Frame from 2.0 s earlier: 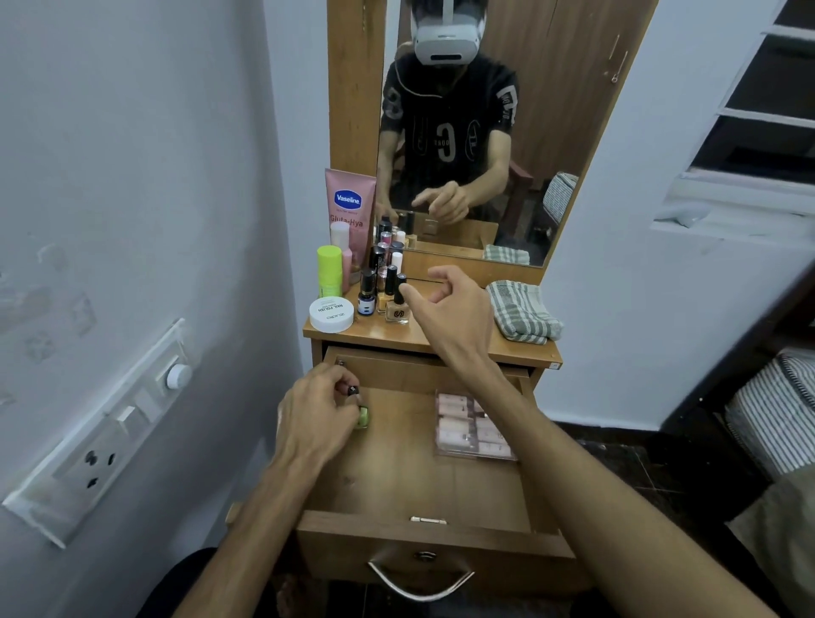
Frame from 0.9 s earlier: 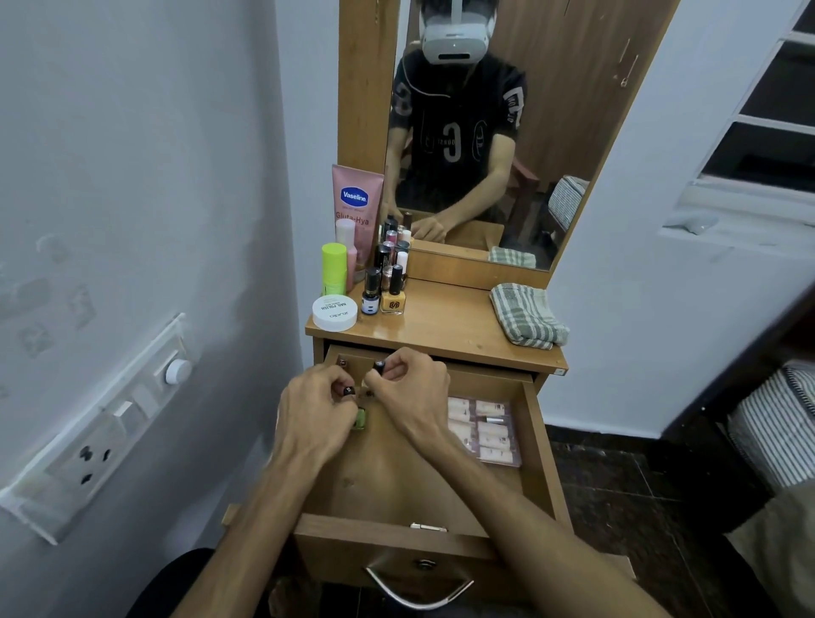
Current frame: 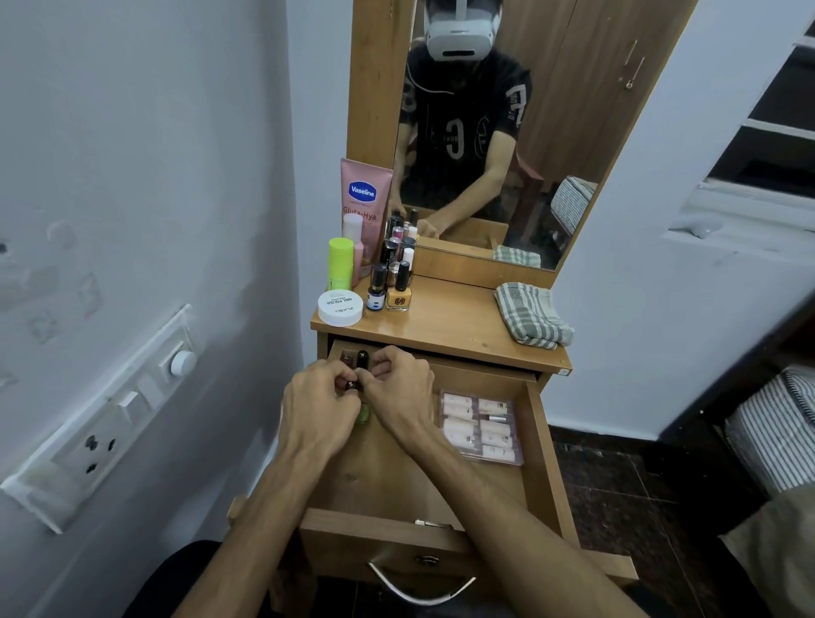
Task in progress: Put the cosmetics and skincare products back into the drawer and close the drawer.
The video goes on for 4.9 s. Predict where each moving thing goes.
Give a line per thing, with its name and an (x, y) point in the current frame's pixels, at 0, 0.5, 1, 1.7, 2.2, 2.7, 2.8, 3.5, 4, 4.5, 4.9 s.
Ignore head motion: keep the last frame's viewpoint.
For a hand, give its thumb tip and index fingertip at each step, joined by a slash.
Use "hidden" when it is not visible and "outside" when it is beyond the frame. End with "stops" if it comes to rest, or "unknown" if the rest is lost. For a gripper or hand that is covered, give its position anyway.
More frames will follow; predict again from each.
green nail polish bottle: (362, 410) (382, 411) (382, 381) (379, 380) (389, 377) stops
dark nail polish bottle with white label: (377, 293) (377, 293) (377, 293) (377, 293) (377, 293) (381, 278) (383, 277) (386, 341) (347, 410) stops
yellow nail polish bottle: (400, 293) (400, 293) (400, 293) (400, 293) (400, 293) (400, 296) (400, 297) (417, 337) (363, 391) (352, 381) (349, 379)
left hand: (349, 392)/(356, 377) (376, 387)/(381, 367) (357, 406)/(367, 359) (359, 404)/(370, 375) (361, 389)/(369, 367) (388, 271)/(379, 255) (393, 272)/(382, 257) (389, 322)/(391, 314) (347, 402)/(354, 393) stops
right hand: (362, 367)/(371, 360) (377, 396)/(379, 391) (385, 372)/(390, 365) (389, 379)/(394, 357) (402, 359)/(401, 344) (402, 265)/(410, 247) (400, 269)/(404, 253) (423, 312)/(423, 311) (367, 379)/(369, 374) (355, 368)/(353, 359) (352, 372)/(352, 356)

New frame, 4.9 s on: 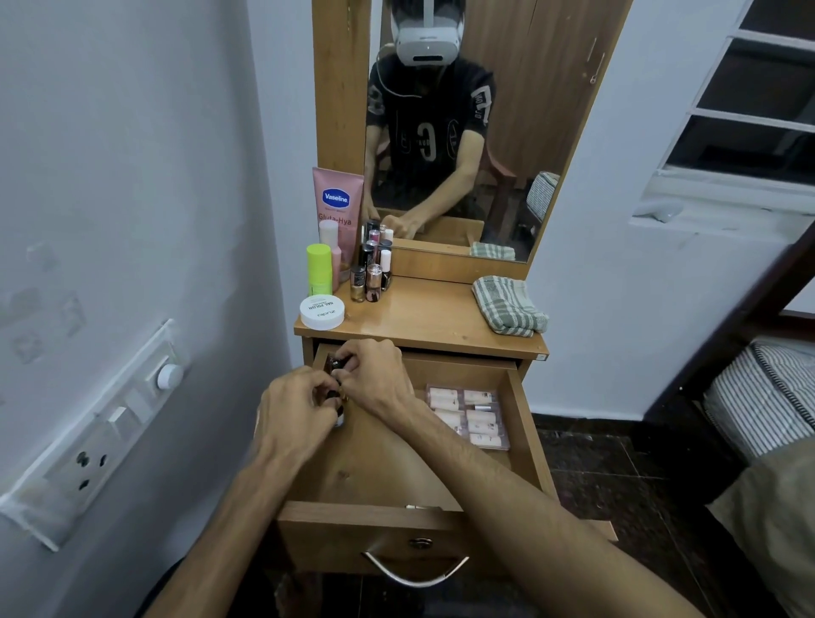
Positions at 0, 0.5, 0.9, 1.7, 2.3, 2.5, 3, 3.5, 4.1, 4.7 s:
dark nail polish bottle with white label: (336, 412) (345, 405) (363, 396) (357, 391) stops
gold glitter nail polish bottle: (358, 288) (358, 288) (358, 288) (358, 288) (361, 280) (362, 277) (371, 311) (344, 383) (332, 391) (335, 390)
rose-gold nail polish bottle: (373, 288) (373, 288) (373, 288) (373, 288) (378, 272) (378, 275) (393, 309) (381, 381) (372, 387) (374, 390)
left hand: (336, 403)/(340, 388) (346, 396)/(352, 380) (330, 400)/(341, 356) (335, 386)/(343, 360) (360, 275)/(346, 270) (363, 271)/(351, 267) (381, 307)/(369, 304) (352, 386)/(349, 373) (339, 387)/(340, 376) (335, 387)/(331, 386)
right hand: (338, 373)/(337, 358) (348, 408)/(347, 398) (366, 391)/(371, 395) (376, 348)/(374, 339) (371, 271)/(377, 264) (371, 275)/(376, 270) (393, 312)/(390, 304) (382, 383)/(382, 378) (376, 384)/(373, 365) (382, 345)/(380, 323)

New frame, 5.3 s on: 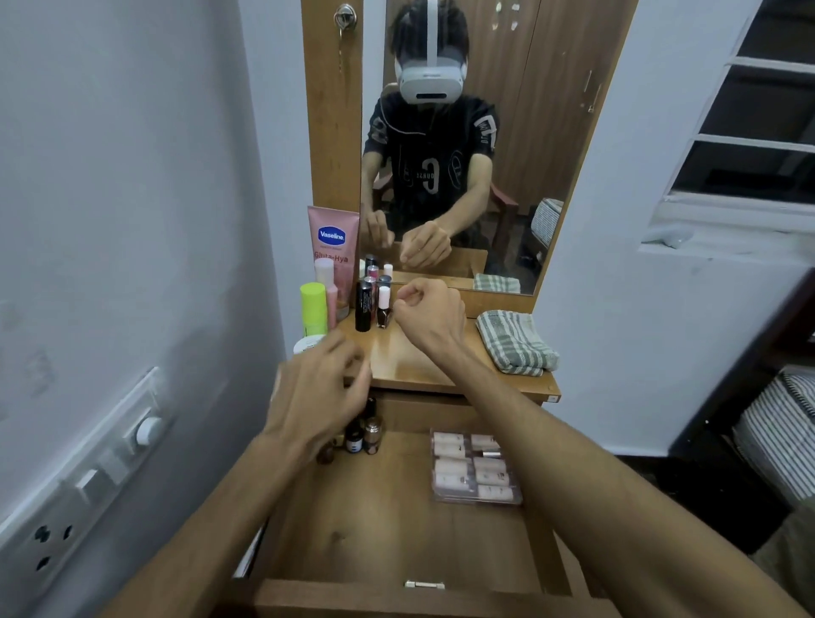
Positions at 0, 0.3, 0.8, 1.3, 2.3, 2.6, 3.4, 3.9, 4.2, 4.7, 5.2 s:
black lipstick tube: (363, 306) (368, 304) (377, 301) (373, 339) (337, 438) (338, 437) (343, 447) stops
dark nail polish bottle with white cap: (383, 307) (383, 306) (395, 314) (397, 363) (358, 448) stops
pink and red lip balm tube: hidden hidden hidden (370, 299) (370, 299) (370, 299) (370, 299) (377, 302) (382, 304) (390, 307) (355, 405)
small grey bottle with black cap: hidden hidden hidden (383, 301) (383, 301) (383, 301) (383, 301) (388, 290) (389, 294) (412, 312) (400, 418)
left hand: (362, 361)/(356, 367) (377, 283)/(363, 278) (372, 291)/(364, 278) (386, 341)/(381, 330) (347, 437)/(339, 424) (351, 435)/(344, 418) (363, 346)/(364, 338) (373, 288)/(370, 285) (375, 291)/(374, 270) (392, 305)/(383, 303) (355, 407)/(346, 405)
right hand: (401, 306)/(393, 299) (383, 287)/(385, 281) (401, 297)/(399, 297) (399, 345)/(401, 345) (360, 442)/(353, 433) (358, 440)/(353, 428) (396, 364)/(387, 355) (389, 292)/(384, 268) (383, 300)/(382, 275) (408, 314)/(411, 304) (402, 408)/(399, 402)

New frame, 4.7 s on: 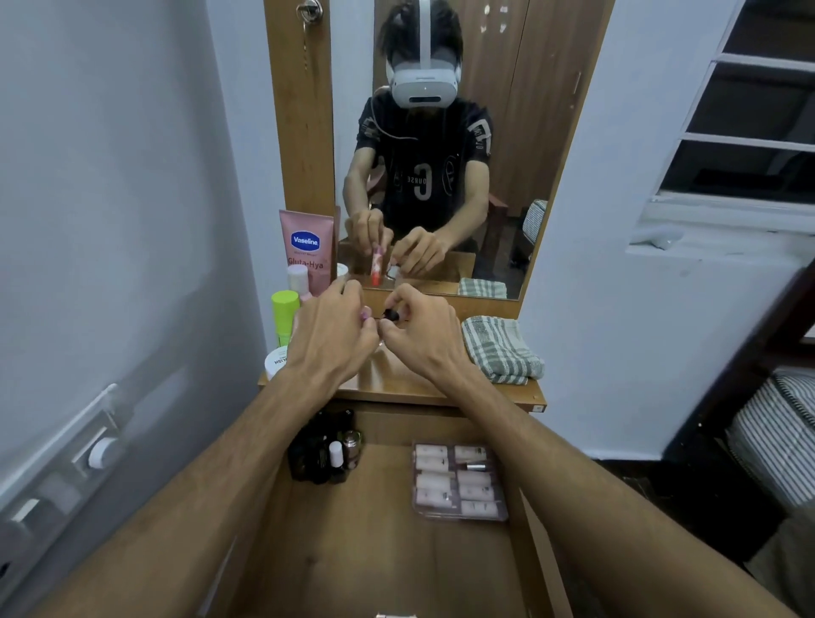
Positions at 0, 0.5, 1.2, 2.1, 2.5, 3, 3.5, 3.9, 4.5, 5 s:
pink and red lip balm tube: (365, 315) (326, 418) (304, 462) (294, 459) (295, 464) (296, 471) stops
small grey bottle with black cap: (388, 320) (373, 432) (353, 461) (346, 475) stops
round white jar: (276, 363) (276, 363) (276, 363) (276, 363) (276, 363) (286, 366) (310, 394) (340, 507) (313, 517) (306, 517)
left hand: (367, 313)/(358, 311) (325, 423)/(314, 422) (302, 467)/(300, 464) (292, 466)/(289, 450) (293, 438)/(284, 441) (242, 383)/(248, 363) (262, 401)/(270, 382) (281, 448)/(286, 441) (290, 465)/(292, 457) (287, 452)/(287, 444)
right hand: (385, 322)/(388, 311) (376, 422)/(374, 416) (357, 463)/(348, 447) (366, 468)/(357, 468) (351, 443)/(349, 439) (248, 378)/(314, 355) (291, 414)/(331, 402) (324, 534)/(359, 500) (304, 550)/(332, 500) (294, 544)/(325, 485)

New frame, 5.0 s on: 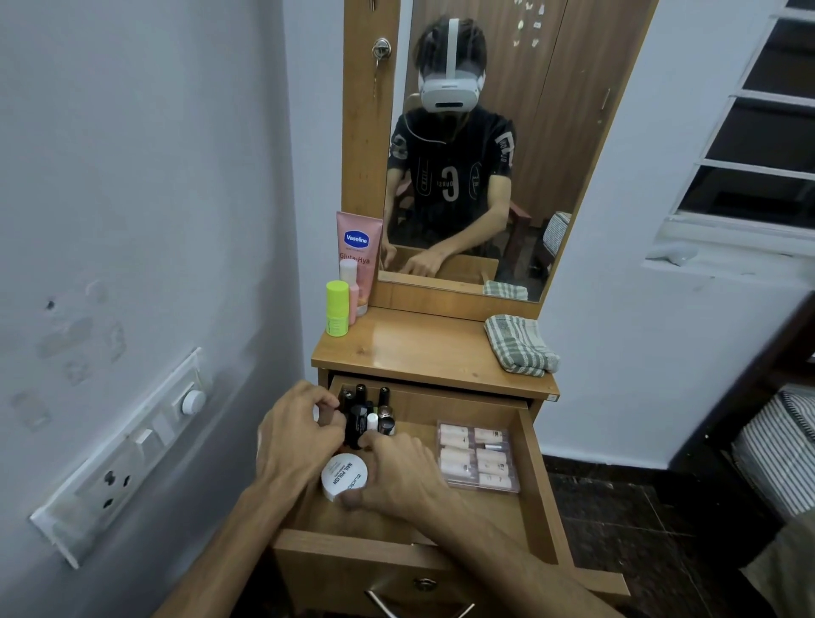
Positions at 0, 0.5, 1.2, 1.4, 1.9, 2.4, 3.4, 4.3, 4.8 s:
lime green stick container: (337, 308) (336, 301) (337, 308) (338, 317) (374, 390) (383, 472) (383, 448) stops
pink bottle with pale cap: (350, 292) (350, 292) (352, 292) (360, 296) (411, 383) (418, 466) (427, 459) (363, 508) (356, 534)
left hand: (337, 415)/(338, 409) (350, 300)/(323, 282) (347, 303)/(329, 290) (353, 302)/(330, 284) (385, 385)/(379, 363) (390, 469)/(384, 450) (393, 442)/(387, 417) (354, 419)/(352, 432) (356, 426)/(355, 436)
right hand: (340, 490)/(365, 448) (369, 290)/(366, 285) (355, 275)/(360, 256) (364, 282)/(372, 266) (414, 346)/(423, 343) (417, 436)/(422, 434) (424, 432)/(432, 428) (401, 496)/(403, 489) (388, 537)/(387, 516)

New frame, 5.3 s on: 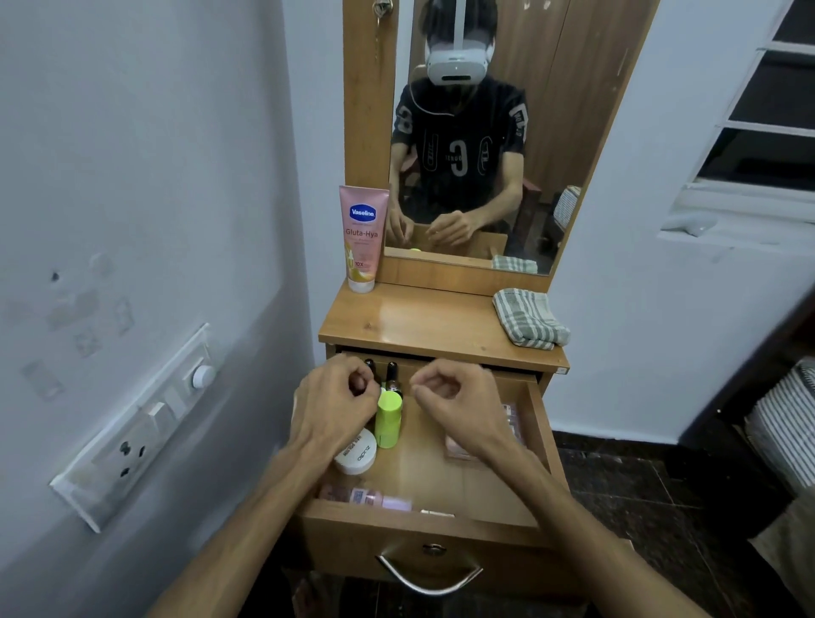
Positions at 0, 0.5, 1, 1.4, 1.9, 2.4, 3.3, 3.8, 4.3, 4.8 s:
pink Vaseline lotion tube: (363, 237) (366, 235) (372, 248) (425, 253) (462, 408) (461, 464) (465, 488) stops
wooden drawer with metal handle: (434, 486) (434, 486) (434, 486) (434, 486) (434, 486) (434, 486) (434, 486) (434, 486) (433, 469) (437, 419)
left hand: (371, 382)/(371, 385) (353, 200)/(343, 164) (361, 221)/(372, 217) (389, 221)/(405, 211) (412, 389)/(420, 374) (408, 465)/(413, 454) (404, 429)/(414, 432) (400, 502)/(394, 445) (415, 512)/(397, 398) (418, 430)/(413, 330)
right hand: (420, 388)/(414, 388) (382, 208)/(381, 168) (387, 232)/(387, 220) (413, 275)/(449, 228) (464, 443)/(462, 395) (467, 489)/(459, 435) (492, 449)/(489, 442) (507, 569)/(509, 518) (502, 531)/(498, 459) (472, 439)/(468, 340)

